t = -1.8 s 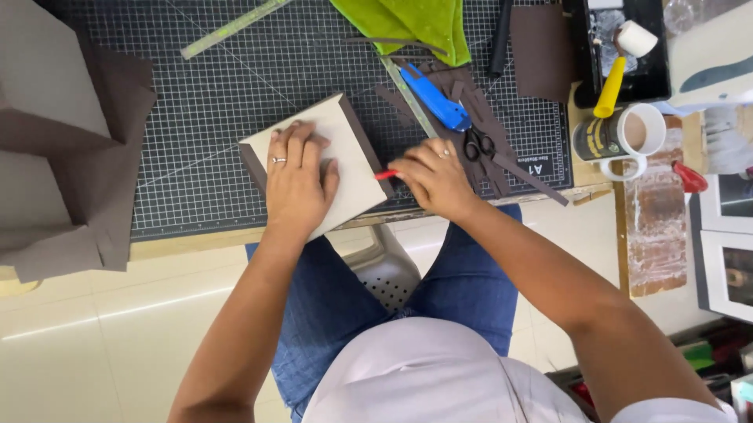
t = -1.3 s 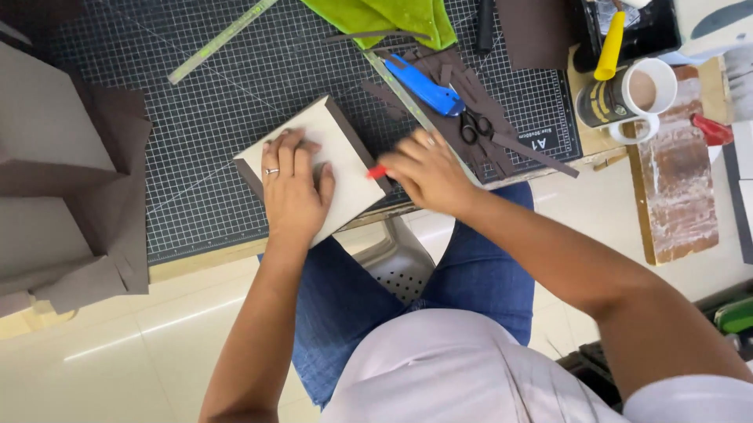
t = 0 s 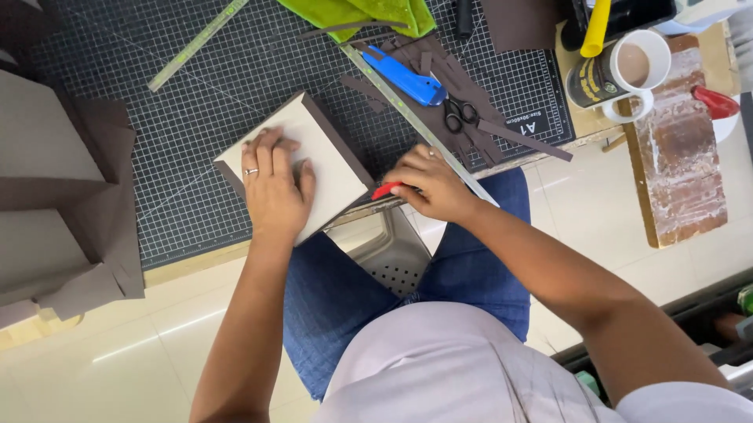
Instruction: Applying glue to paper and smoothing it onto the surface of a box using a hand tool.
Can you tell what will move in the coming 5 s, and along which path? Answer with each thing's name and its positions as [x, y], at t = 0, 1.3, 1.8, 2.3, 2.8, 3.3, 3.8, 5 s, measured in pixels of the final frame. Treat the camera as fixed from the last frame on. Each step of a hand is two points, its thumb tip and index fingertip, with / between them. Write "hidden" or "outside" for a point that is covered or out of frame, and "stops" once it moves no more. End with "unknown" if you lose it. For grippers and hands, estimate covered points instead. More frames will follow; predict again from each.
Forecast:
red plastic squeegee: [387, 189] [372, 135] [374, 205] [398, 151] [388, 195] [409, 145] [372, 139] [302, 50]
left hand: [307, 163]/[293, 147] [305, 163]/[292, 148] [305, 162]/[292, 147] [279, 196]/[256, 182] [300, 183]/[274, 161] [309, 180]/[292, 162] [327, 177]/[307, 155] [321, 176]/[303, 154]
right hand: [388, 185]/[384, 176] [377, 147]/[370, 140] [392, 202]/[381, 196] [397, 152]/[398, 138] [381, 196]/[388, 164] [395, 147]/[404, 135] [363, 143]/[369, 129] [296, 60]/[306, 42]

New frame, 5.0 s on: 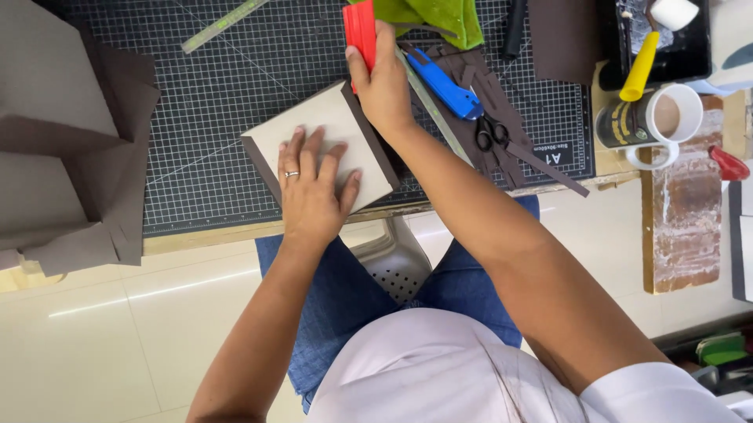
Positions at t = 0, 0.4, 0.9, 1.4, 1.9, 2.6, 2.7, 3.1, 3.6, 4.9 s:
red plastic squeegee: [361, 41] [361, 29] [408, 171] [422, 141] [390, 149] [386, 143] [389, 140] [354, 81] [396, 156] [380, 123]
cardboard box with brown paper edges: [321, 155] [321, 155] [319, 151] [301, 134] [300, 130] stops
left hand: [358, 171]/[344, 146] [358, 173]/[343, 145] [268, 145]/[246, 116] [293, 176]/[281, 154] [346, 184]/[352, 144] [347, 184]/[352, 143] [346, 184]/[351, 143] [344, 183]/[344, 138] stops
right hand: [353, 50]/[367, 33] [355, 29]/[371, 15] [402, 170]/[404, 162] [417, 134]/[415, 136] [382, 146]/[388, 147] [378, 143]/[385, 139] [380, 139]/[387, 133] [379, 96]/[363, 73] [393, 170]/[391, 158] [367, 127]/[385, 130]

